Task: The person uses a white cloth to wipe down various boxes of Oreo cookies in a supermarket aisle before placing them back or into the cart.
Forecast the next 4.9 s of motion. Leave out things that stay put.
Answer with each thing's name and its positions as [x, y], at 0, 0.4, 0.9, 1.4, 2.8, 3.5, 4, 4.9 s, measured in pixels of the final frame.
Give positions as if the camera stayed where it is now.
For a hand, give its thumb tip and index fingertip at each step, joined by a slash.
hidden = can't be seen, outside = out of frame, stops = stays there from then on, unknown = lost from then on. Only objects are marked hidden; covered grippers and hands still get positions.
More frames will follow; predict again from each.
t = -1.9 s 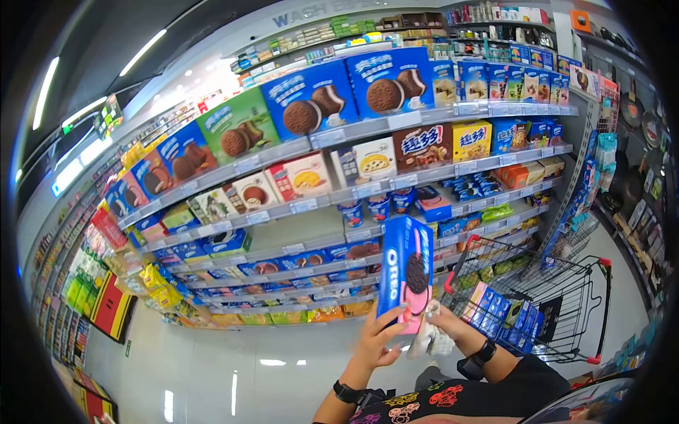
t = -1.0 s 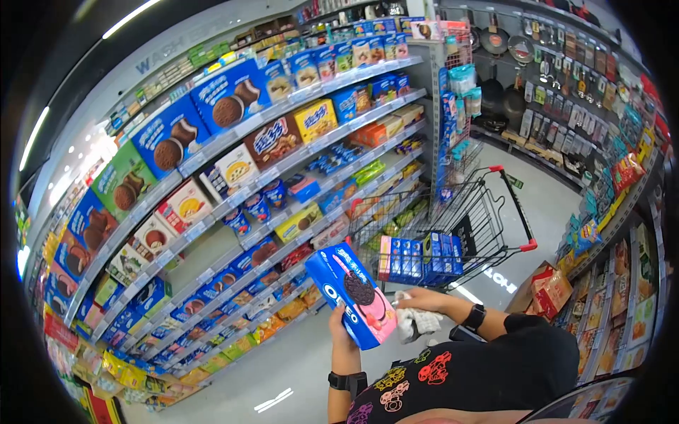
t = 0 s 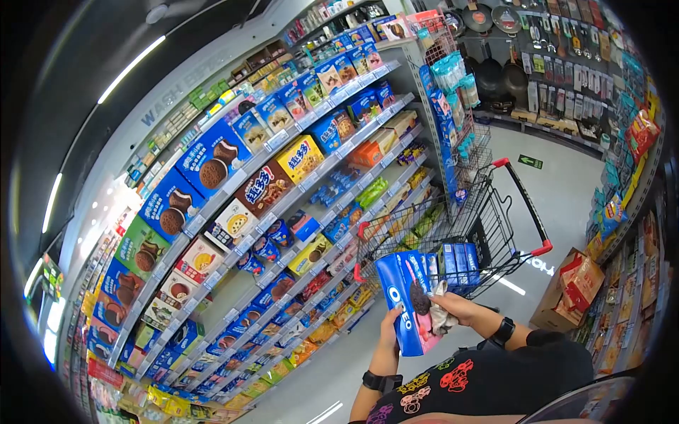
blue and pink Oreo box: [410, 302] [409, 312] [425, 319] [429, 323] [422, 319] [419, 325] [437, 310] [465, 285]
white cloth: [441, 311] [436, 309] [439, 261] [419, 270] [427, 268] [414, 268] [387, 307] [469, 243]
left hand: [397, 309]/[414, 307] [389, 308]/[409, 300] [417, 318]/[429, 320] [421, 313]/[434, 319] [411, 311]/[429, 319] [407, 313]/[429, 311] unknown
right hand: [431, 296]/[425, 307] [423, 310]/[424, 305] [438, 264]/[436, 259] [422, 272]/[418, 273] [421, 274]/[426, 262] [414, 279]/[415, 261] [410, 329]/[392, 315] [474, 261]/[471, 238]

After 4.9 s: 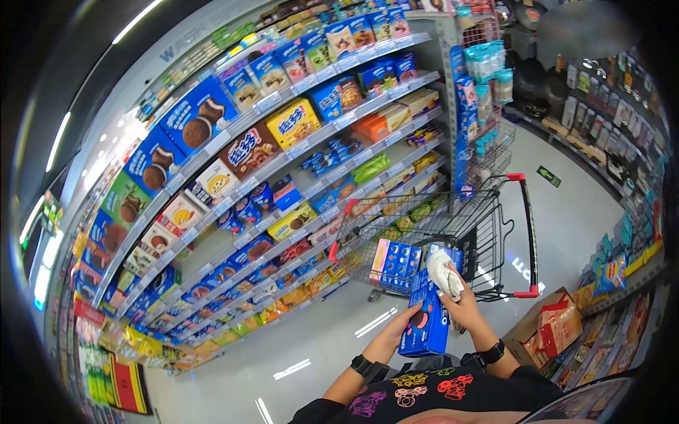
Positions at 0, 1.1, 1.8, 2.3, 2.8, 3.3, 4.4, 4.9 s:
blue and pink Oreo box: [426, 315] [337, 364] [303, 414] [312, 405] [304, 408] [293, 423] outside [300, 423]
white cloth: [443, 273] [431, 342] hidden hidden hidden hidden outside [320, 404]
black wire shopping cart with red corners: [437, 242] [423, 285] [408, 320] [412, 332] [404, 335] [392, 345] [338, 413] [338, 413]
left hand: [419, 304]/[432, 307] [322, 363]/[338, 358] [291, 415]/[302, 409] [297, 405]/[310, 398] [289, 409]/[301, 399] outside/[283, 417] outside/[259, 419] outside/[286, 417]
right hand: [442, 296]/[449, 268] [422, 338]/[433, 331] [401, 371]/[404, 362] [412, 388]/[413, 380] [433, 379]/[438, 370] [419, 393]/[427, 379] outside/[291, 415] [305, 406]/[304, 393]

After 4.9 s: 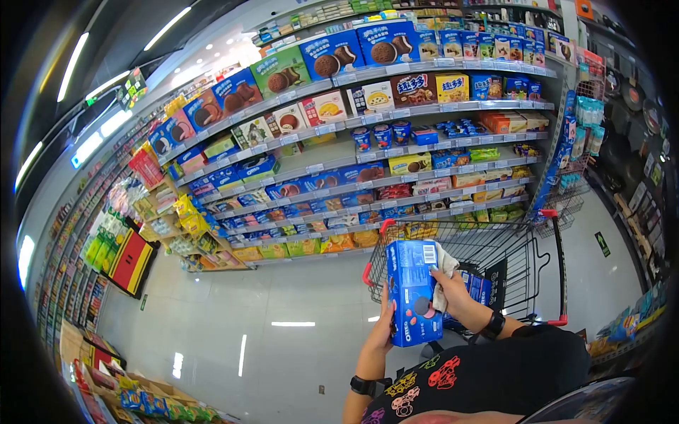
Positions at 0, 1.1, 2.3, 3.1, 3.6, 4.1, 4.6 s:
blue and pink Oreo box: [414, 293] [421, 315] [418, 322] [416, 327] [421, 295] [422, 289] [407, 294]
white cloth: [445, 273] [420, 261] [418, 274] [411, 280] [404, 303] [406, 322] [411, 346]
left hand: [391, 300]/[396, 287] [418, 326]/[415, 302] [423, 325]/[409, 295] [405, 312]/[414, 304] [384, 303]/[407, 295] [387, 306]/[410, 297] [391, 306]/[416, 301]
right hand: [433, 270]/[431, 262] [423, 287]/[424, 252] [423, 293]/[420, 267] [417, 311]/[410, 285] [410, 325]/[404, 302] [412, 345]/[407, 329] [422, 358]/[413, 351]

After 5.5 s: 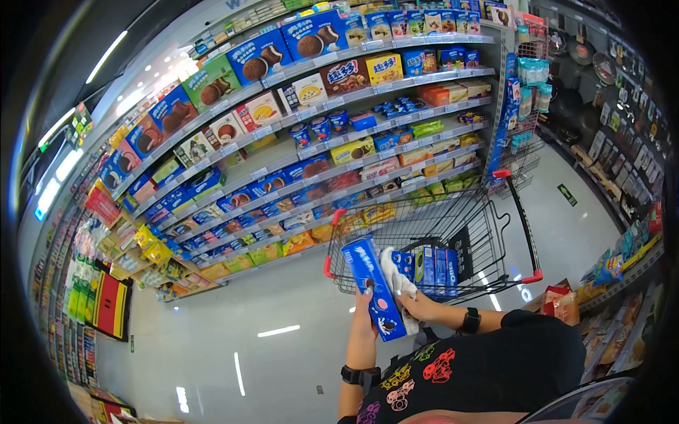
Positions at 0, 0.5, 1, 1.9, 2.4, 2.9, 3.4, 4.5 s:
blue and pink Oreo box: [373, 288] [422, 304] [408, 310] [370, 295] [367, 298] [357, 300] [347, 301] [321, 295]
white cloth: [398, 280] [439, 252] [428, 263] [393, 279] [384, 268] [380, 275] [380, 294] [382, 307]
left hand: [365, 289]/[376, 282] [419, 301]/[423, 291] [402, 310]/[407, 299] [349, 295]/[370, 284] [345, 302]/[365, 289] [337, 298]/[356, 284] [325, 297]/[344, 284] [333, 304]/[297, 297]
right hand: [394, 293]/[389, 280] [446, 250]/[440, 245] [425, 258]/[418, 252] [389, 271]/[379, 272] [379, 264]/[373, 262] [374, 274]/[375, 270] [372, 292]/[372, 288] [377, 289]/[363, 298]

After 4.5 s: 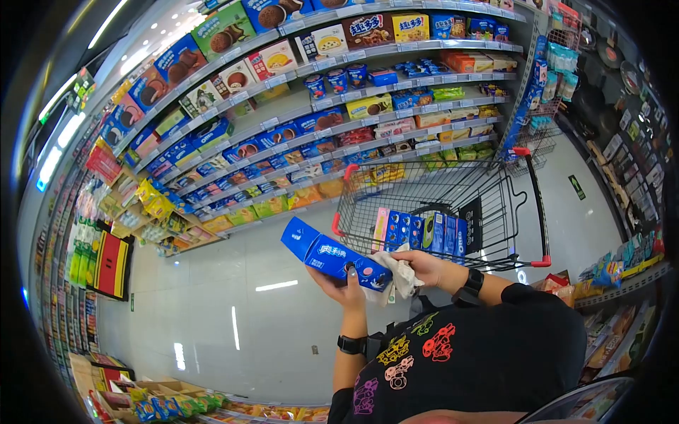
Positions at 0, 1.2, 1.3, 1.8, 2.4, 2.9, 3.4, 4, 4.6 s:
blue and pink Oreo box: [335, 257] [383, 190] [384, 181] [445, 154] [466, 163] [441, 161] [419, 148] [413, 147] [412, 154]
white cloth: [397, 273] [423, 207] [423, 194] [463, 149] [496, 124] [462, 126] [439, 155] [420, 123] [415, 122]
left hand: [349, 268]/[308, 257] [388, 207]/[351, 190] [396, 199]/[360, 184] [450, 163]/[441, 155] [468, 169]/[464, 157] [442, 168]/[432, 147] [419, 145]/[416, 138] [402, 126]/[422, 134] [405, 131]/[408, 132]
right hand: [393, 253]/[377, 262] [408, 208]/[409, 193] [413, 203]/[415, 184] [463, 145]/[454, 149] [490, 124]/[486, 117] [464, 125]/[451, 125] [436, 145]/[427, 147] [426, 142]/[413, 127] [419, 137]/[416, 110]

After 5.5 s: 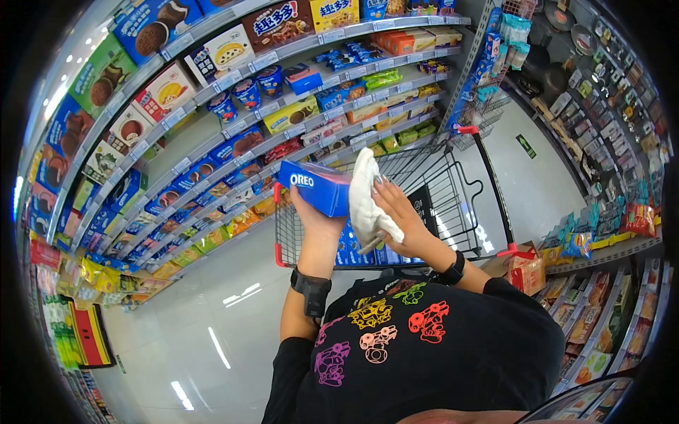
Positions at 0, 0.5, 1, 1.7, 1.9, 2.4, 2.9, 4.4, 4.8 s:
blue and pink Oreo box: [316, 189] [368, 202] [392, 217] [349, 233] [334, 232] [292, 259] [297, 255] [371, 214] [372, 206]
white cloth: [367, 204] [398, 219] [414, 185] [374, 207] [356, 220] [332, 279] [324, 300] [393, 234] [380, 228]
left hand: [294, 183]/[322, 166] [358, 193]/[378, 187] [385, 214]/[376, 182] [337, 221]/[342, 206] [317, 229]/[312, 210] [284, 279]/[237, 246] [299, 296]/[248, 259] [366, 222]/[356, 223] [367, 218]/[371, 224]
right hand: [383, 227]/[374, 195] [391, 200]/[385, 174] [409, 165]/[396, 168] [373, 192]/[357, 192] [349, 202]/[333, 206] [297, 244]/[284, 244] [300, 271]/[286, 275] [386, 220]/[387, 224] [375, 221]/[390, 217]

